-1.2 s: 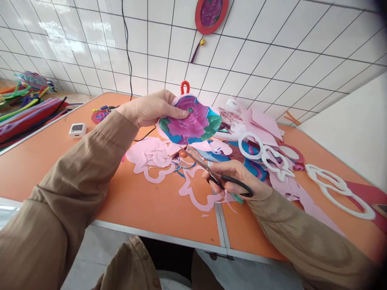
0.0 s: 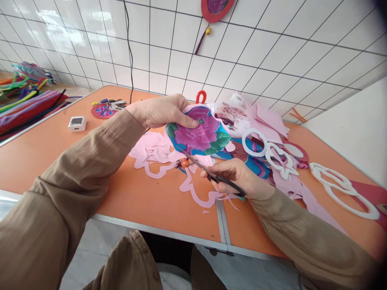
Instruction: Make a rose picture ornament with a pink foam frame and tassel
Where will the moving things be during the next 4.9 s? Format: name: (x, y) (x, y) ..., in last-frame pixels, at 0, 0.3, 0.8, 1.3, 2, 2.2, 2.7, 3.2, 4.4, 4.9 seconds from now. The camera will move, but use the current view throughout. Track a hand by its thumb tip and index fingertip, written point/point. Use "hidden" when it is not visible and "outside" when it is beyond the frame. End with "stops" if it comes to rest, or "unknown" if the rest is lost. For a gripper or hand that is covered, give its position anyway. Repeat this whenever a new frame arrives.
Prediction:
rose picture ornament with tassel: (197, 130) (197, 131) (197, 128) (200, 128) (203, 130) (204, 132) (203, 132) (202, 131) hidden (165, 125)
black-handled scissors: (209, 172) (209, 172) (208, 170) (210, 171) (210, 171) (210, 171) (210, 171) (207, 171) (231, 156) (235, 174)
right hand: (211, 186)/(200, 180) (207, 188)/(200, 178) (216, 187)/(202, 179) (222, 189)/(204, 179) (221, 189)/(205, 179) (222, 187)/(204, 179) (219, 187)/(204, 181) (215, 187)/(204, 182) (249, 179)/(222, 167) (260, 208)/(224, 186)

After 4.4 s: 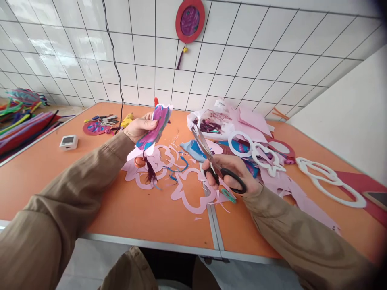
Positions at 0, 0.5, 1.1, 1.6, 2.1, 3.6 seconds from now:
rose picture ornament with tassel: hidden (150, 138) (154, 153) (163, 165) (165, 167) (176, 134)
black-handled scissors: (212, 161) (216, 178) (213, 185) (211, 192) (209, 192) (205, 162)
right hand: (226, 182)/(206, 172) (238, 210)/(210, 191) (229, 210)/(212, 200) (223, 211)/(210, 202) (221, 211)/(208, 204) (208, 166)/(206, 163)

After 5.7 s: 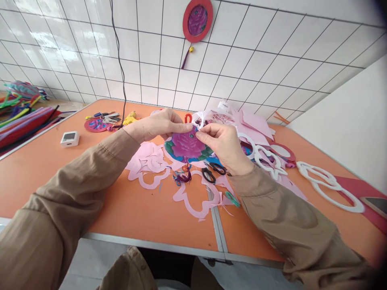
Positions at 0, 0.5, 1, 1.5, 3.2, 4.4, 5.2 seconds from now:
rose picture ornament with tassel: (188, 143) (187, 144) (188, 142) (188, 141) (201, 126) (199, 133) (190, 118)
right hand: (191, 134)/(196, 137) (190, 135)/(196, 139) (192, 132)/(199, 138) (199, 120)/(203, 137) unknown

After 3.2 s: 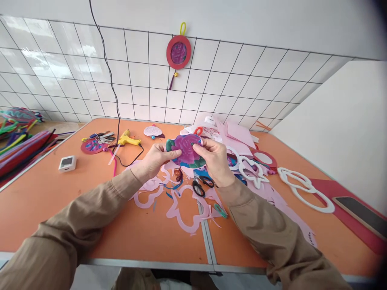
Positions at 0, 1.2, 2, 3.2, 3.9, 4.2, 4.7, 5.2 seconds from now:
rose picture ornament with tassel: (186, 151) (186, 155) (178, 142) (177, 144) (177, 155) (174, 157) (172, 155) (172, 159)
black-handled scissors: (198, 180) (198, 180) (197, 179) (202, 169) (218, 145) (212, 150) (202, 152) (201, 153)
left hand: (188, 154)/(183, 154) (185, 152)/(179, 158) (176, 141)/(171, 145) (177, 143)/(170, 146) (174, 152)/(163, 156) (171, 153)/(159, 156) (167, 151)/(154, 153) (168, 156)/(156, 156)

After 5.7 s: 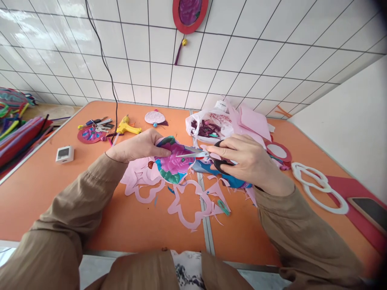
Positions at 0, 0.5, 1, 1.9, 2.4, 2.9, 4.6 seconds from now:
right hand: (220, 153)/(205, 150) (217, 155)/(206, 151) (214, 157)/(203, 153) (211, 157)/(202, 155) stops

